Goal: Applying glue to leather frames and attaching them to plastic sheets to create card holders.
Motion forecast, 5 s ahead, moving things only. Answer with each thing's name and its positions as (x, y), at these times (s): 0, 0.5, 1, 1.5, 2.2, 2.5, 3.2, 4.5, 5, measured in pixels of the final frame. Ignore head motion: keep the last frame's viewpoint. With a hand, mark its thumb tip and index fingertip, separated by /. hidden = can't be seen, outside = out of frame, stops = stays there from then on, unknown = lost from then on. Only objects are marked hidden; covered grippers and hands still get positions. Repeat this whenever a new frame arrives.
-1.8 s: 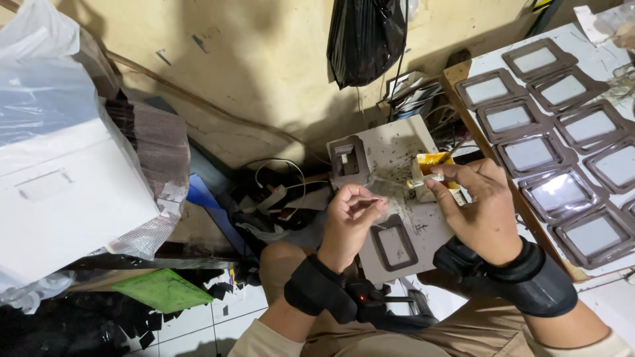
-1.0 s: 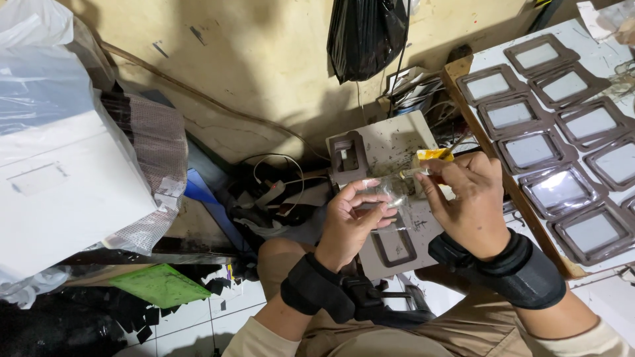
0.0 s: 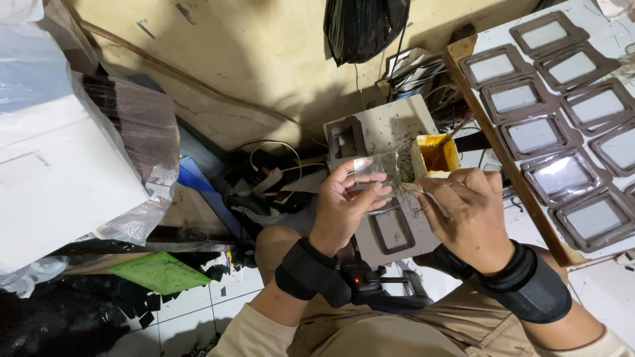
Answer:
clear plastic sheet: (379, 180) (377, 177) (360, 176) (359, 187) (366, 189) (383, 203) (392, 209) (389, 229) (389, 217)
small pale stick-shaped tool: (413, 186) (411, 200) (464, 185) (457, 178) hidden hidden hidden hidden (450, 180)
left hand: (381, 186)/(371, 160) (378, 181)/(367, 158) (359, 179)/(353, 164) (362, 190)/(353, 174) (368, 193)/(357, 174) (379, 203)/(370, 181) (355, 185)/(363, 189) (373, 235)/(369, 231) (377, 223)/(375, 231)
right hand: (422, 191)/(422, 186) (417, 203)/(418, 200) (461, 187)/(466, 182) (453, 192)/(451, 187) (434, 196)/(437, 189) (407, 201)/(411, 192) (416, 208)/(422, 205) (415, 224)/(427, 205) (405, 218)/(412, 197)

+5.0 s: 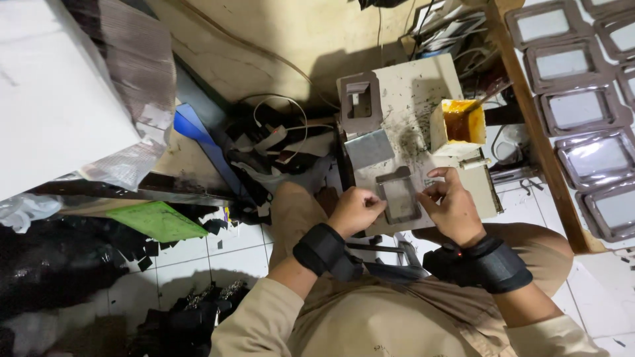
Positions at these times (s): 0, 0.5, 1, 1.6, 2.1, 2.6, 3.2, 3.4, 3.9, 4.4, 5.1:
clear plastic sheet: (400, 196) (397, 198) (396, 200) (395, 200) (395, 200) (395, 201) (393, 201) (394, 200) (396, 203) (394, 208) (393, 208)
left hand: (386, 202)/(383, 209) (384, 204)/(382, 208) (380, 203)/(379, 206) (379, 204)/(378, 208) (380, 205)/(379, 208) (380, 204)/(378, 208) (379, 208)/(370, 208) (379, 205)/(373, 208) (379, 198)/(381, 186) (378, 194)/(382, 188) (381, 196)/(377, 201)
right hand: (418, 199)/(428, 177) (414, 198)/(422, 180) (413, 199)/(421, 181) (412, 199)/(420, 181) (410, 200)/(420, 181) (409, 201)/(419, 181) (410, 200)/(424, 178) (411, 202)/(422, 180) (409, 198)/(428, 171) (389, 192)/(412, 161) (405, 191)/(424, 160)

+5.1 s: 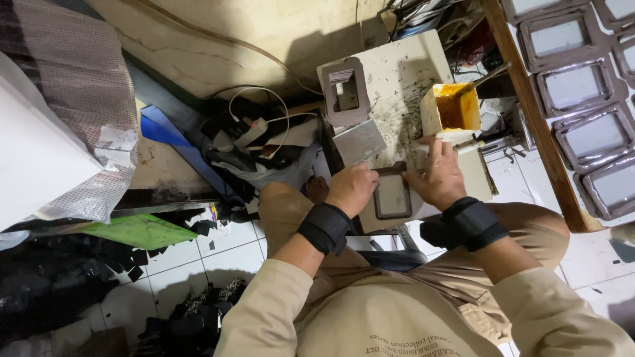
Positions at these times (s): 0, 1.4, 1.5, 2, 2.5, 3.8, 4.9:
left hand: (378, 182)/(374, 186) (379, 208)/(376, 175) (380, 210)/(376, 175) (381, 209)/(377, 172) (380, 210)/(377, 170) (373, 181)/(374, 183) (379, 201)/(371, 177)
right hand: (404, 176)/(421, 141) (386, 212)/(401, 172) (388, 213)/(403, 173) (397, 214)/(412, 175) (405, 212)/(421, 173) (401, 179)/(415, 147) (411, 195)/(420, 160)

